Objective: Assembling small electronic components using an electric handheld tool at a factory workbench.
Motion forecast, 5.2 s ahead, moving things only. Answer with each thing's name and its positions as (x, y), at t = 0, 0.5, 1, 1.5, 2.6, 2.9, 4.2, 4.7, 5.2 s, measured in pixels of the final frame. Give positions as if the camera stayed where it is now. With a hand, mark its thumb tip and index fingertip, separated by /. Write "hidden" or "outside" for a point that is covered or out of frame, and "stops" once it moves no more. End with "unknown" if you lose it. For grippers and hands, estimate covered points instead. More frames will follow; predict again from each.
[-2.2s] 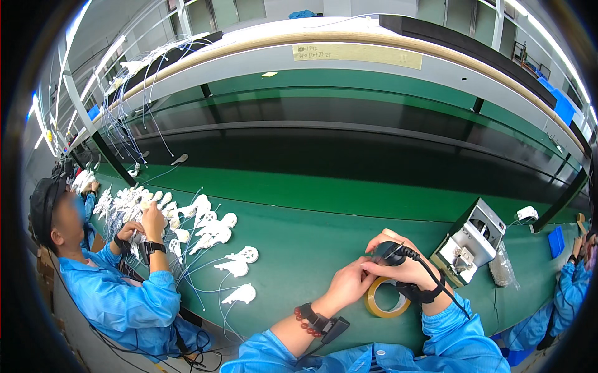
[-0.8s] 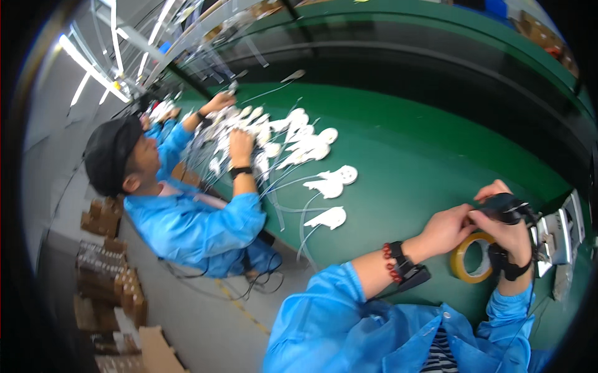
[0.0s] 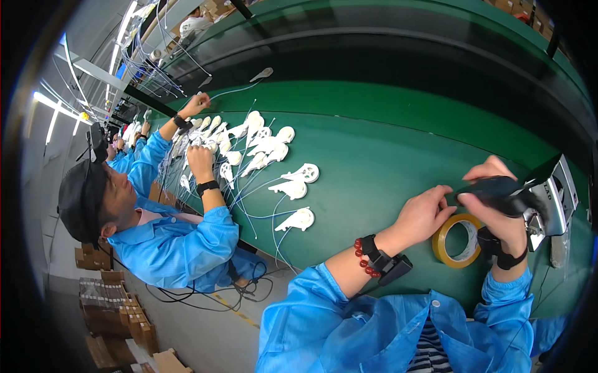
black electric screwdriver: (491, 193) (525, 232) (527, 228) (531, 229) (522, 239) (523, 242) hidden hidden hidden
left hand: (450, 209)/(449, 193) (451, 209)/(449, 197) (452, 210)/(448, 202) (452, 209)/(448, 203) (444, 209)/(443, 203) stops
right hand: (464, 199)/(471, 184) (499, 224)/(510, 214) (508, 217)/(516, 212) (513, 216)/(520, 211) (499, 223)/(511, 217) (499, 226)/(510, 219) unknown

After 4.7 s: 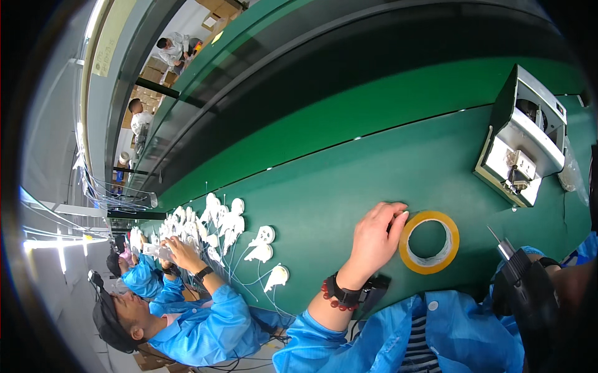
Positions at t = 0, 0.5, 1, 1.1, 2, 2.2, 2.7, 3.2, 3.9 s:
black electric screwdriver: hidden hidden (546, 295) (538, 295) (487, 210) (424, 177) (423, 215) (430, 212) (433, 210)
left hand: (403, 215)/(402, 207) (403, 215)/(403, 207) (405, 214)/(405, 207) (402, 214)/(403, 207) (403, 215)/(398, 201) (408, 212)/(399, 195) (409, 210)/(407, 198) (410, 211)/(412, 203) unknown

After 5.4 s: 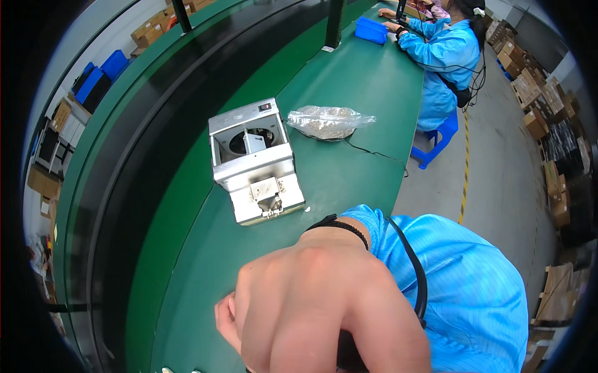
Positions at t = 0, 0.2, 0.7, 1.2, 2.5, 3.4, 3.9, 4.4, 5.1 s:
black electric screwdriver: (348, 352) (349, 303) (181, 304) (186, 327) (187, 321) (183, 313) (182, 314) (183, 317) (287, 363)
left hand: (232, 302)/(226, 295) (231, 303)/(231, 297) (230, 303)/(228, 295) (233, 303)/(228, 295) (232, 303)/(228, 295) (232, 305)/(234, 306) (233, 303)/(230, 294) (232, 302)/(229, 294) (236, 303)/(235, 298)
right hand: outside (281, 367)/outside (178, 321)/(176, 323) (191, 340)/(187, 342) (186, 337)/(185, 336) (180, 330)/(182, 330) (183, 333)/(182, 331) (183, 336)/(183, 333) outside

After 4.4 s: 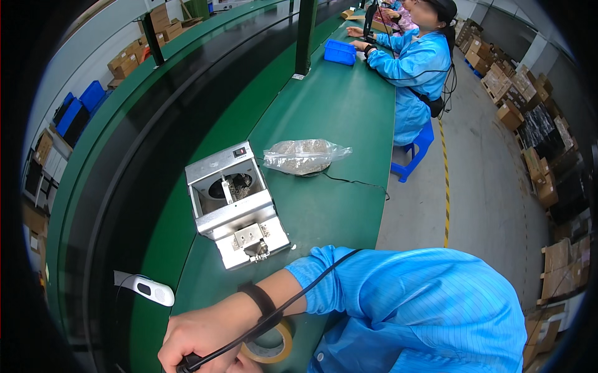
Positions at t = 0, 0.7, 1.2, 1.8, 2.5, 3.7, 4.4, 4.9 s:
black electric screwdriver: (189, 364) outside outside (356, 338) (365, 358) (272, 349) (267, 244) (304, 246)
white plastic housing with blue wire: (147, 289) (147, 289) (147, 289) (163, 212) hidden (261, 339) (245, 355) (245, 355)
left hand: (232, 341)/(227, 333) (235, 340)/(234, 336) (181, 335)/(186, 330) (183, 238)/(180, 222) (150, 338)/(117, 328) (288, 341)/(244, 329) outside outside
right hand: outside outside outside outside outside (297, 359)/(274, 355) (262, 282)/(247, 269) (284, 264)/(270, 241)

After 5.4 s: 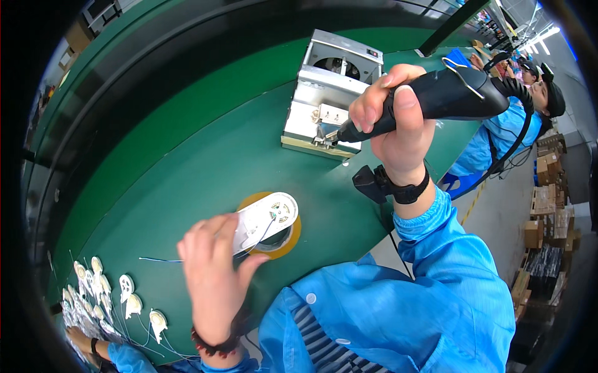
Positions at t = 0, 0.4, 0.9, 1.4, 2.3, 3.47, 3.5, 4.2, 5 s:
black electric screwdriver: (430, 101) (409, 92) (400, 87) (383, 107) (312, 233) (392, 87) (392, 87) (386, 99) (385, 89)
left hand: (251, 260)/(227, 226) (260, 260)/(219, 215) (266, 260)/(225, 216) (270, 255)/(232, 216) stops
right hand: (392, 90)/(386, 83) (373, 87)/(358, 74) (358, 79)/(357, 79) (371, 94)/(355, 90) (312, 288)/(286, 214) (359, 73)/(357, 78) (359, 73)/(356, 78) (351, 87)/(348, 85) (350, 77)/(350, 81)

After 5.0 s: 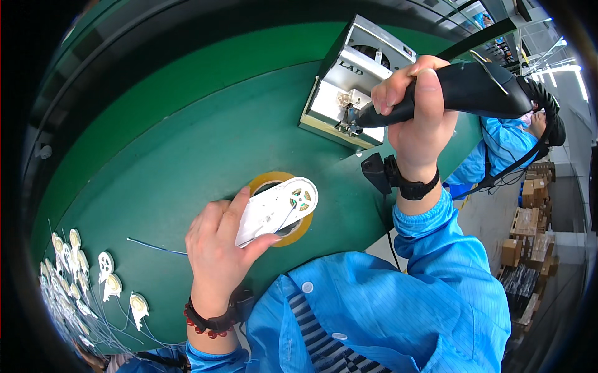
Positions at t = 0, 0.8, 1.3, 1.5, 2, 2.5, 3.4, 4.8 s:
black electric screwdriver: (448, 95) (448, 114) (391, 196) (364, 237) (357, 259) (402, 166) (444, 157) (368, 232)
white plastic housing with blue wire: (274, 210) (272, 209) (261, 212) (255, 212) (252, 210) (266, 210) (267, 206) (255, 206)
left hand: (279, 238)/(246, 191) (277, 237)/(245, 192) (273, 233)/(251, 200) (261, 231)/(249, 219) (266, 234)/(252, 218) (272, 232)/(245, 195) (267, 233)/(242, 195) (257, 226)/(253, 223)
right hand: (420, 74)/(415, 78) (428, 94)/(415, 92) (465, 222)/(347, 137) (409, 296)/(295, 192) (363, 327)/(274, 204) (354, 190)/(323, 116) (453, 148)/(416, 118) (405, 269)/(315, 185)

